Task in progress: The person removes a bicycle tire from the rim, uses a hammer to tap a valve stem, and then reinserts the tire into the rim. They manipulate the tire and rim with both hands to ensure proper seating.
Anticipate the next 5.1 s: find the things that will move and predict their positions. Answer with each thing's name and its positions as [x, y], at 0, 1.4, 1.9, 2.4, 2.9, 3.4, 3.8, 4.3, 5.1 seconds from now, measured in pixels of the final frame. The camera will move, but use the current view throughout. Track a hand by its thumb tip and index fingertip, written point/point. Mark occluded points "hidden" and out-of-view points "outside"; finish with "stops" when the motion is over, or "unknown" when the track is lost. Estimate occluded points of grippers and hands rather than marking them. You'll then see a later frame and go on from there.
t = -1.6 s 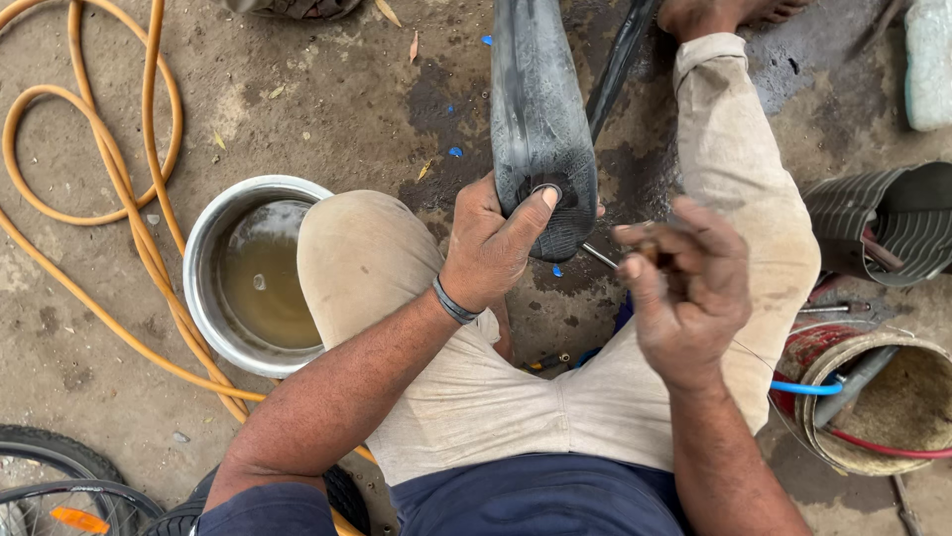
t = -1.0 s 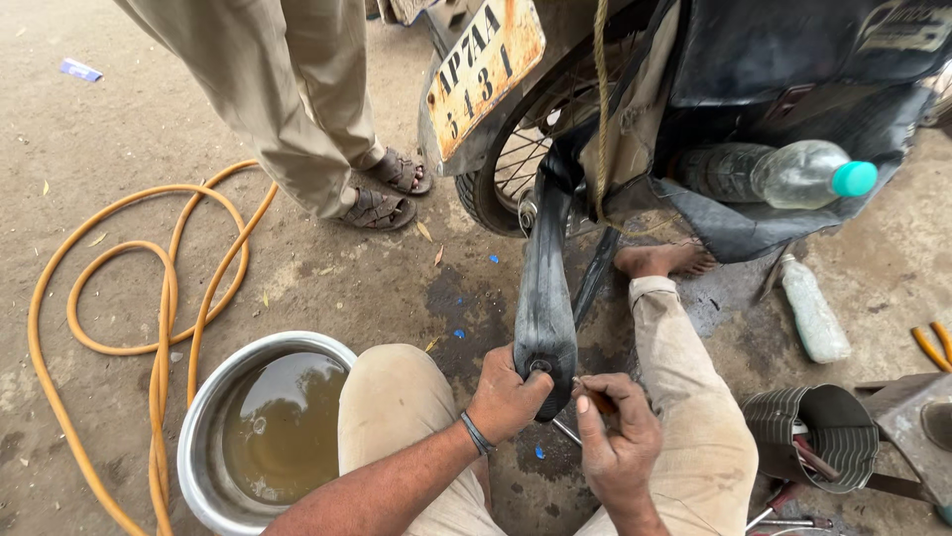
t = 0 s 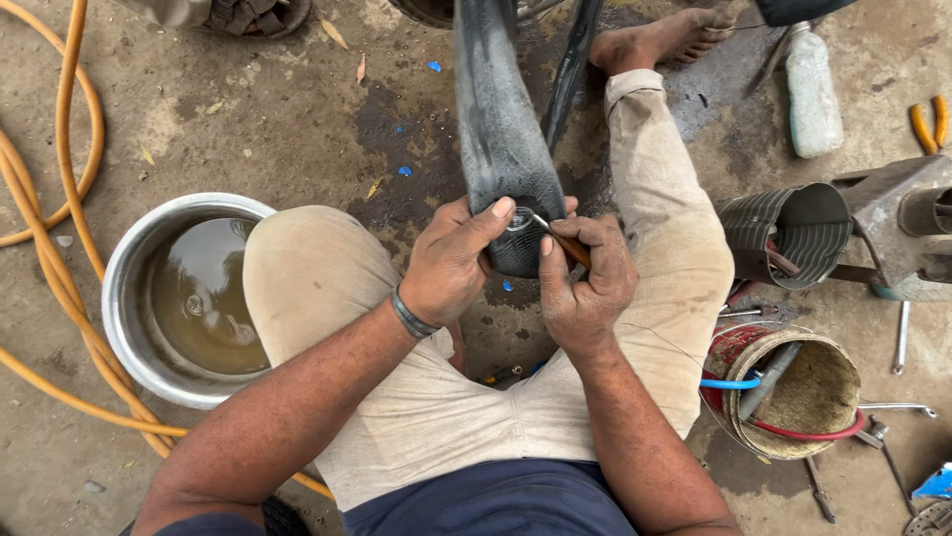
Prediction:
black rubber inner tube: [503, 141] [501, 151] [506, 152] [499, 151] [501, 157] [502, 171] [523, 169] [533, 167] [532, 164]
small screwdriver with amber handle: [567, 243] [548, 244] [552, 244] [540, 249] [536, 249] [534, 280] [575, 230] [565, 241] [588, 237]
left hand: [502, 198]/[548, 196] [497, 207]/[538, 204] [503, 205]/[541, 206] [497, 212]/[529, 216] [502, 215]/[535, 217] [498, 220]/[528, 225] [520, 224]/[549, 227] [523, 227]/[547, 229] [532, 231]/[549, 236]
right hand: [545, 237]/[559, 231] [525, 241]/[539, 234] [531, 239]/[541, 235] [519, 247]/[532, 240] [516, 250]/[524, 239] [518, 284]/[522, 274] [552, 258]/[557, 242] [532, 258]/[541, 246] [547, 251]/[563, 250]

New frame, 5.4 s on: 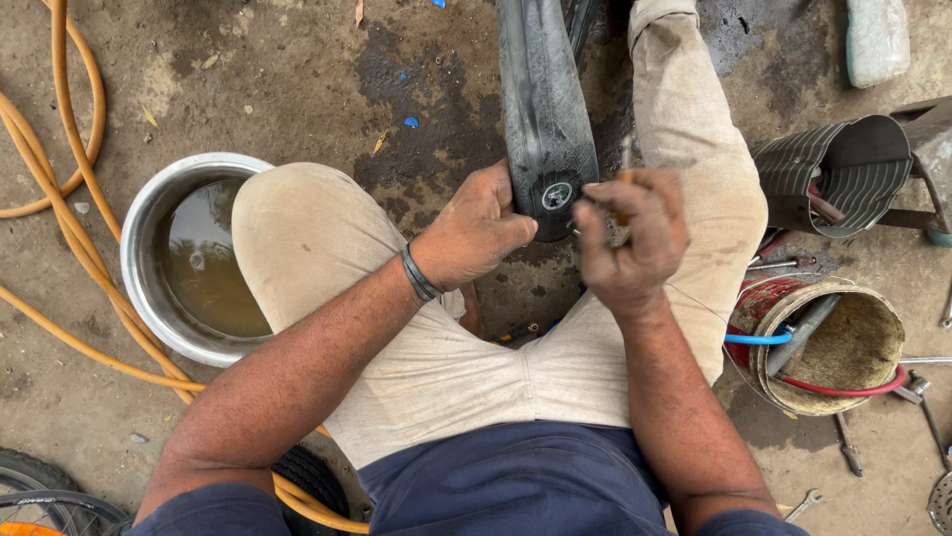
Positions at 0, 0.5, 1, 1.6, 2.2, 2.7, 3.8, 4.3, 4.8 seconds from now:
black rubber inner tube: [546, 107] [553, 110] [553, 108] [546, 114] [552, 115] [502, 116] [519, 37] outside [635, 85]
small screwdriver with amber handle: [625, 173] [615, 174] [687, 147] [570, 235] [623, 192] [632, 198] [613, 222] stops
left hand: [535, 225]/[561, 179] [536, 224]/[558, 177] [534, 225]/[560, 184] [511, 147]/[555, 179] [522, 159]/[556, 183] [527, 194]/[516, 169] [494, 111]/[491, 80] [512, 62]/[523, 56] [515, 103]/[506, 87]
right hand: [580, 200]/[592, 195] [577, 194]/[590, 198] [648, 164]/[652, 155] [540, 254]/[549, 253] [575, 213]/[595, 203] [611, 199]/[631, 173] [751, 187]/[782, 140] outside [712, 201]/[734, 155]

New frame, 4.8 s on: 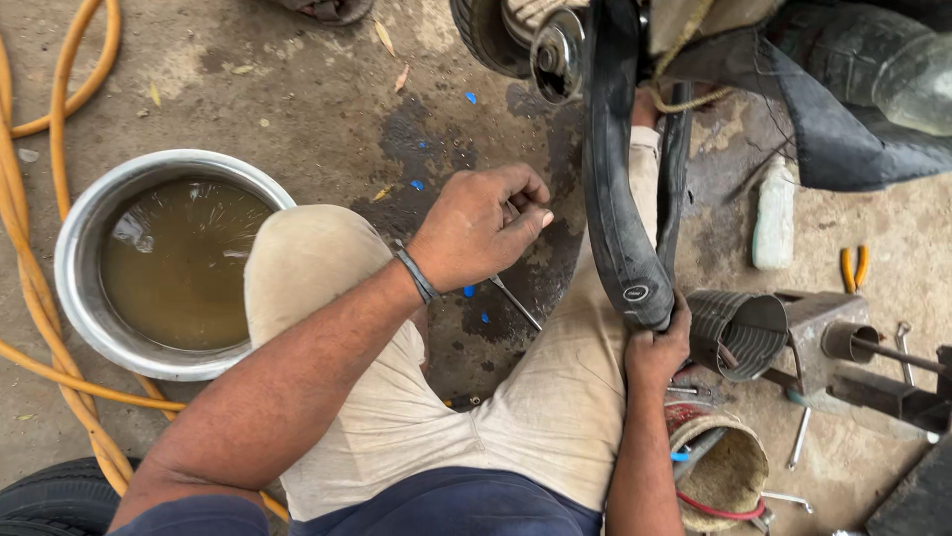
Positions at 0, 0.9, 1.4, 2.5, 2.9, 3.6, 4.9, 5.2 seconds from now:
black rubber inner tube: [617, 223] [584, 59] stops
spoked motorcycle wheel with black tire: [498, 30] [498, 30] [498, 30] [538, 8] [524, 3] [527, 6] [542, 13] [545, 8]
left hand: [542, 218]/[536, 202] [520, 147]/[515, 136] [431, 5]/outside outside unknown
right hand: [647, 326]/[669, 295] [615, 370]/[641, 353] [500, 246]/[523, 210] [521, 50]/[517, 22] [512, 42]/[511, 16] [516, 64]/[515, 40] [509, 78]/[509, 60] [505, 83]/[509, 64]

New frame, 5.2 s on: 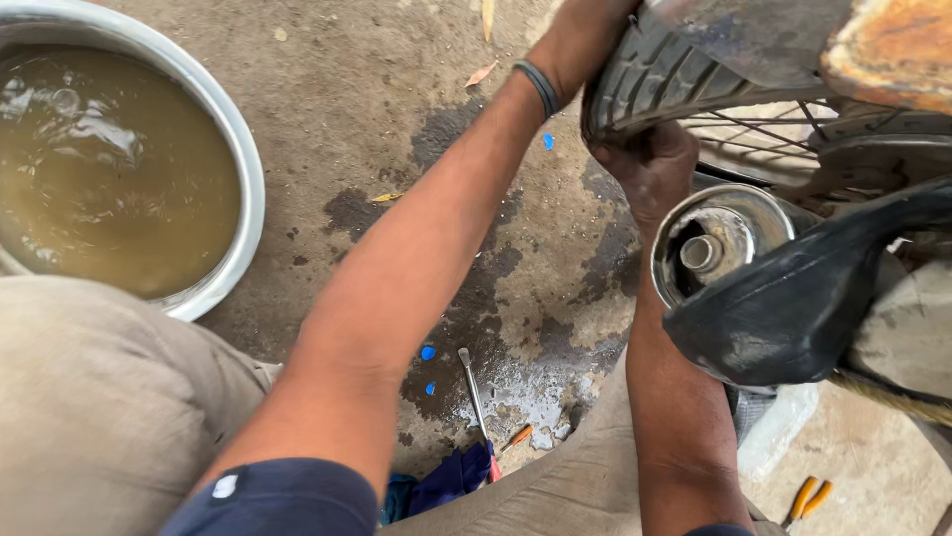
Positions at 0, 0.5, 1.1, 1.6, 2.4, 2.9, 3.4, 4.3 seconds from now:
spoked motorcycle wheel with black tire: [699, 104] [703, 111] [695, 110] [699, 121] [694, 123] [692, 106] [703, 140] [727, 152]
right hand: [596, 152]/[612, 131] [602, 165]/[614, 152] [602, 167]/[616, 148] [606, 172]/[615, 155] [607, 173]/[614, 158] [628, 154]/[646, 125] [591, 178]/[607, 157] [618, 166]/[633, 164]

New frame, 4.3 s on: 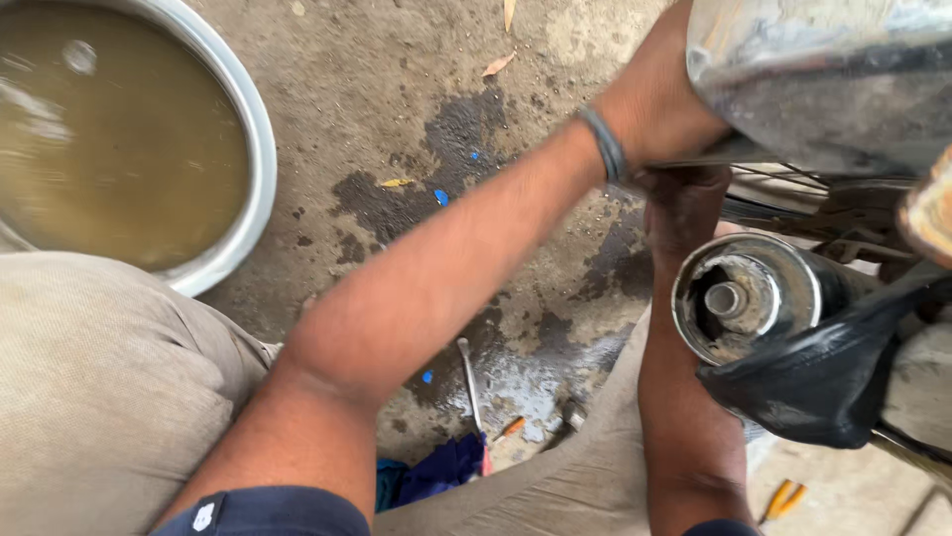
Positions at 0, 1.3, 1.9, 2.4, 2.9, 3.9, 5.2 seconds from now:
black rubber inner tube: [811, 372] [811, 372] [706, 389] [637, 470] [585, 439] [589, 373] [522, 329]
spoked motorcycle wheel with black tire: [744, 171] [648, 166] [655, 157] stops
left hand: [775, 58]/[759, 24] [592, 89]/[605, 96] [687, 349]/[674, 315] [771, 204]/[763, 166] [902, 302]/[896, 273] [654, 168]/[666, 161] [534, 113]/[483, 73]
right hand: [632, 170]/[647, 169] [578, 186]/[658, 159] [597, 387]/[597, 385] [669, 454]/[666, 450] [681, 384]/[688, 374] [775, 361]/[767, 345] [550, 323]/[588, 305]

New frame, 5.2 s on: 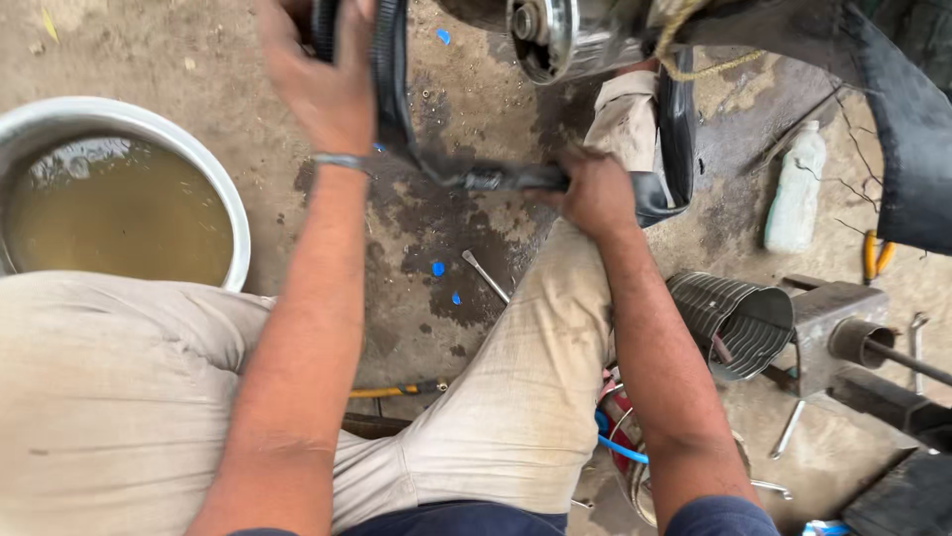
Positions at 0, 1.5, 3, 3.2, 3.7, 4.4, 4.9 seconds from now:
black rubber inner tube: [454, 176] [529, 160] outside outside outside outside outside
spoked motorcycle wheel with black tire: [476, 12] [476, 12] [476, 12] [476, 12] [476, 12] [476, 12] outside
left hand: [366, 4]/[312, 0] [468, 112]/[465, 117] [558, 11]/[569, 5] [560, 21]/outside [557, 36]/outside [516, 25]/outside [463, 43]/outside
right hand: [529, 197]/[553, 164] [493, 229]/[521, 140] [492, 56]/[520, 0] [497, 56]/[525, 5] [509, 39]/outside [492, 39]/outside [514, 37]/outside

